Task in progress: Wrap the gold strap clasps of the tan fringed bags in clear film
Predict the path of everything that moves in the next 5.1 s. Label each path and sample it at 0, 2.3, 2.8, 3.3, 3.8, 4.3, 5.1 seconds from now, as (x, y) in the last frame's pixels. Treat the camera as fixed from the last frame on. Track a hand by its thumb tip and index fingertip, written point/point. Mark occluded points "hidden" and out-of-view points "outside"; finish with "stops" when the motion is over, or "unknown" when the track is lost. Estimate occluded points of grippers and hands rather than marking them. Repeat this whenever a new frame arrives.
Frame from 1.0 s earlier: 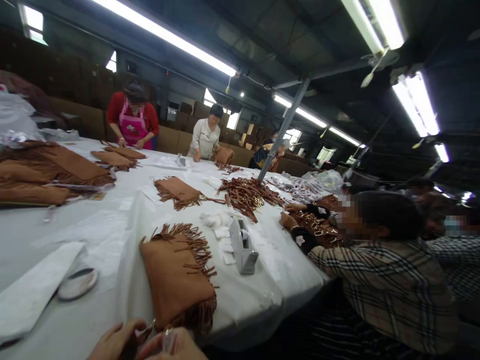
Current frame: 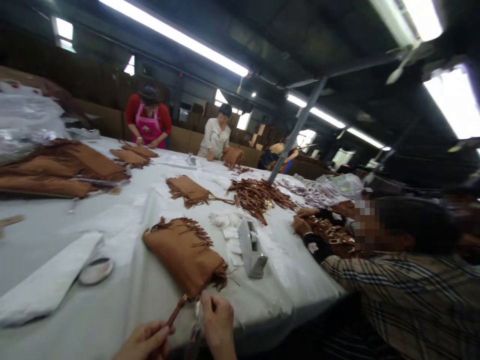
clear film strip: hidden (156, 329) (140, 353) outside outside (142, 349) (152, 341)
right hand: (204, 287)/(201, 303) (159, 328)/(162, 344) (158, 327)/(159, 340) (160, 315)/(157, 322) (152, 320)/(154, 330) (175, 317)/(179, 313) (172, 303)/(169, 315)

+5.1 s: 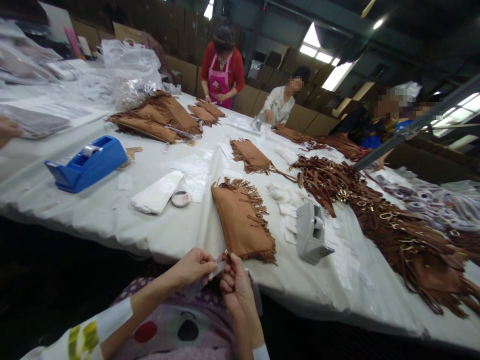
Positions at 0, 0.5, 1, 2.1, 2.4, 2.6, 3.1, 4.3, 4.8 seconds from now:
tan fringed bag: (241, 221) (241, 222) (241, 224) (243, 232) (244, 233) (243, 232) (242, 233) (239, 227) (243, 229)
clear film strip: (216, 269) (214, 268) (219, 262) (217, 261) (217, 262) (216, 261) (218, 265) (220, 262) (228, 268)
left hand: (220, 263)/(213, 273) (223, 260)/(214, 273) (219, 253)/(216, 263) (220, 260)/(215, 271) (219, 260)/(213, 265) (217, 261)/(215, 263) (216, 274)/(216, 266) (222, 261)/(218, 270) (233, 264)/(227, 278)
right hand: (232, 250)/(227, 257) (229, 251)/(233, 265) (227, 255)/(226, 271) unknown

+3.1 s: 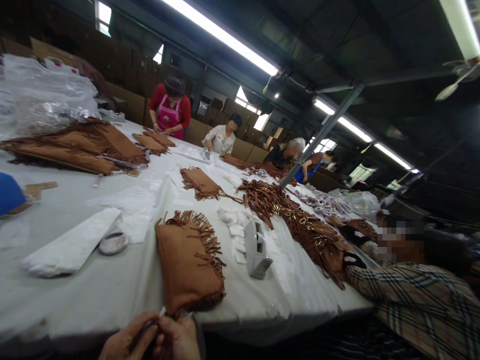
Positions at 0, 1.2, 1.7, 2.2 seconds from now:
clear film strip: (161, 313) (162, 307) (173, 312) (182, 313)
left hand: (158, 326)/(159, 316) (166, 305)/(161, 319) (178, 304)/(172, 326) (185, 308)/(182, 323)
right hand: (160, 313)/(161, 316) (161, 312)/(162, 320) (272, 257)/(269, 260) unknown

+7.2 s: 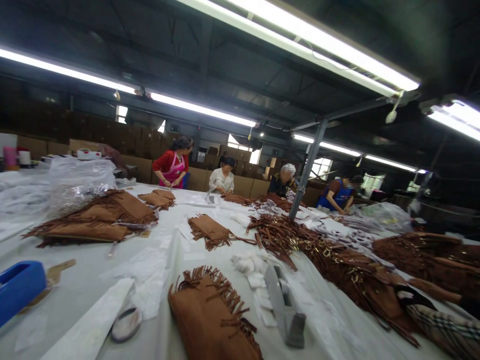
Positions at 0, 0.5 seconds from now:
tan fringed bag: (211, 318) (210, 335)
right hand: (200, 316)/(195, 306) outside

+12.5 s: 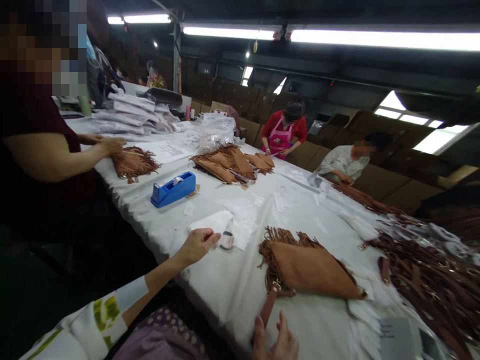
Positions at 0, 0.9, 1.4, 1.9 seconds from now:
tan fringed bag: (307, 267) (309, 268) (313, 274) (317, 280)
clear film sleeve: hidden (232, 335) (239, 345) (244, 354)
left hand: (221, 234)/(211, 246) (247, 299)/(237, 305) unknown
right hand: (261, 312)/(281, 306) (264, 325)/(259, 331) unknown

